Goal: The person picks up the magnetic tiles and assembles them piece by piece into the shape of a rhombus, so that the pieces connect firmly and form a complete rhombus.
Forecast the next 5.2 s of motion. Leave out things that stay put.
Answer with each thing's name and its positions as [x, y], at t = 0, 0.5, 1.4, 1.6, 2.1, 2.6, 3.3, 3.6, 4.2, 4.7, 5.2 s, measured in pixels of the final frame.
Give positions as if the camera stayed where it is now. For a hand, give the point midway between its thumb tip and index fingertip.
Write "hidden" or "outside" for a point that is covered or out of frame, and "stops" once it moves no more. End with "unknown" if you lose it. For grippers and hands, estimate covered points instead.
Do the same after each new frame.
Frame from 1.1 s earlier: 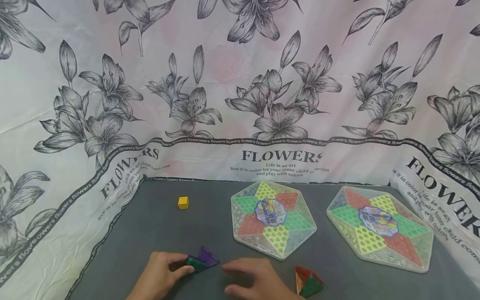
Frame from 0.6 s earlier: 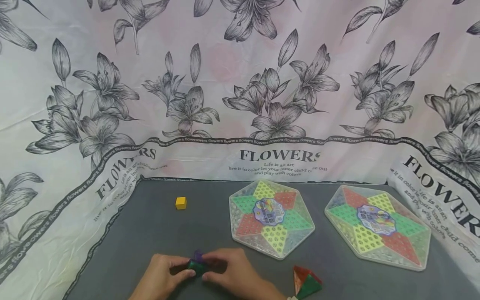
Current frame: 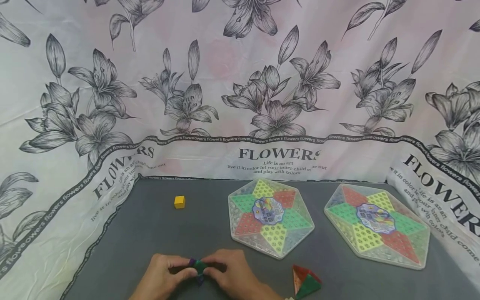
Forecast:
green triangular magnetic tile: [199, 267] [202, 262] [221, 256] [221, 255] [216, 259] [214, 260] [212, 262] [212, 264] [211, 265] [215, 253] [245, 258]
purple triangular magnetic tile: [192, 262] [184, 255] [184, 264] [193, 266] [200, 263] [206, 265] [206, 268] [208, 274] [208, 274] [211, 263] [242, 268]
purple triangular magnetic tile: [200, 277] [200, 277] [200, 277] [200, 277] [200, 277] [208, 277] [209, 280] [214, 282] [214, 282] [221, 271] [252, 276]
red, orange and green magnetic tile pyramid: [305, 281] [305, 281] [305, 281] [305, 281] [305, 281] [305, 281] [305, 281] [305, 281] [305, 281] [303, 280] [285, 279]
left hand: [202, 267] [190, 246] [200, 260] [205, 263] [210, 261] [212, 262] [214, 262] [212, 271] [214, 271] [217, 262] [247, 266]
right hand: [206, 266] [211, 257] [223, 254] [221, 254] [216, 258] [214, 261] [217, 260] [228, 249] [309, 248] [307, 274] [289, 273]

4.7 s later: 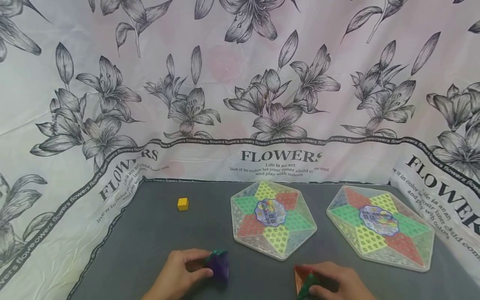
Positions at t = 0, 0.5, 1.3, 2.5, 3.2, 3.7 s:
green triangular magnetic tile: [217, 254] [247, 259] [256, 267] stops
purple triangular magnetic tile: [214, 263] [244, 269] [254, 276] stops
purple triangular magnetic tile: [222, 268] [252, 273] [261, 281] [261, 286] stops
red, orange and green magnetic tile pyramid: [305, 282] [287, 280] [279, 281] [271, 277] stops
left hand: [220, 263] [249, 267] [258, 274] stops
right hand: [309, 275] [291, 274] [285, 274] [277, 269] [277, 263] [275, 263]

